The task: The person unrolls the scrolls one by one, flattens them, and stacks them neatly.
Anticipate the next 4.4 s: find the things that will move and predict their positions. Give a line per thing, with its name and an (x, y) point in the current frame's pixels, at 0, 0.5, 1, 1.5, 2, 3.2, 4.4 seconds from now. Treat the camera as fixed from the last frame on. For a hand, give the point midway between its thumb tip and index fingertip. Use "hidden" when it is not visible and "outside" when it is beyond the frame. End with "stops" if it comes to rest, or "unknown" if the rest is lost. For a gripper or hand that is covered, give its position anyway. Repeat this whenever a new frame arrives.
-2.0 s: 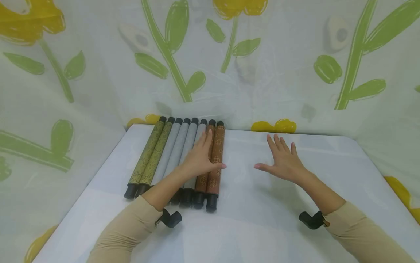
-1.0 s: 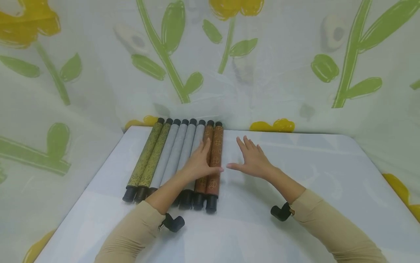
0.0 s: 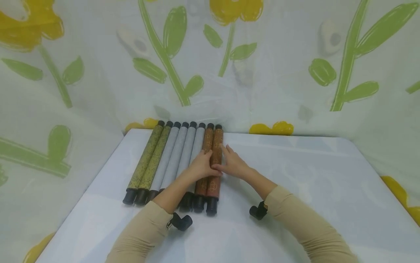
brown patterned scroll: (211, 167) (211, 166) (211, 166) (214, 166) (220, 168) (239, 169) (261, 169)
left hand: (215, 162) (214, 161) (214, 161) (217, 164) (223, 166) (241, 166) (264, 165)
right hand: (215, 155) (212, 154) (212, 154) (214, 154) (219, 156) (239, 159) (263, 159)

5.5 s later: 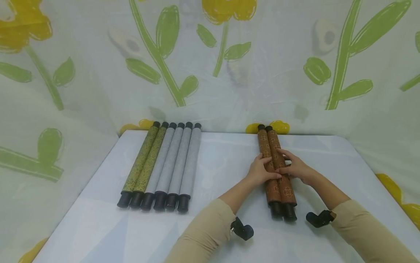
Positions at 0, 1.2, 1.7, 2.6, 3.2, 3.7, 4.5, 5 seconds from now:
left hand: (275, 166) (273, 170) (267, 169) (263, 170) (264, 170) (263, 170) (255, 168) (253, 170)
right hand: (277, 160) (273, 163) (278, 163) (282, 169) (287, 167) (291, 170) (298, 172) (303, 174)

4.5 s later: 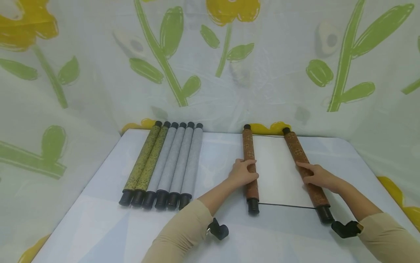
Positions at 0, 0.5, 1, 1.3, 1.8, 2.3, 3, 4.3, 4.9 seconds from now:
brown patterned scroll: (277, 169) (278, 170) (279, 170) (279, 170) (279, 170) (278, 170) (288, 170) stops
left hand: (256, 169) (254, 170) (251, 169) (252, 171) (247, 172) (244, 171) (251, 169) (247, 172) (251, 171)
right hand: (299, 173) (304, 175) (308, 175) (310, 177) (315, 177) (318, 179) (333, 177) (340, 177) (344, 178)

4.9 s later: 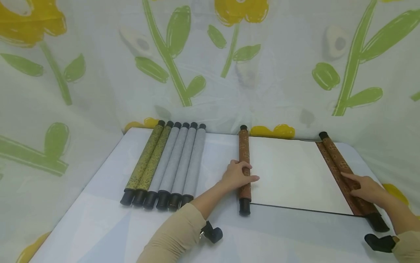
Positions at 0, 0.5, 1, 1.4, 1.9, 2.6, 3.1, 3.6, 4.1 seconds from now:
left hand: (254, 174) (249, 174) (250, 173) (248, 174) (246, 172) (246, 172) (240, 171) (235, 169) (231, 169)

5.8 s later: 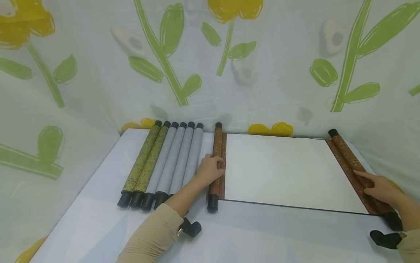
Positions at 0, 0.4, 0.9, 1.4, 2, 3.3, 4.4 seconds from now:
left hand: (222, 166) (220, 166) (219, 166) (218, 161) (212, 153) (184, 151) (187, 155)
right hand: (363, 181) (362, 180) (361, 181) (357, 175) (345, 162) (291, 148) (237, 147)

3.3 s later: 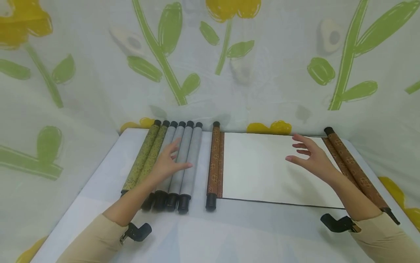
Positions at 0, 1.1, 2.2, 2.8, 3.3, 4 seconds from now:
left hand: (184, 151) (186, 154) (188, 160) (188, 158) (190, 161) (194, 157)
right hand: (289, 147) (236, 146) (197, 151) (188, 149) (188, 154) (191, 153)

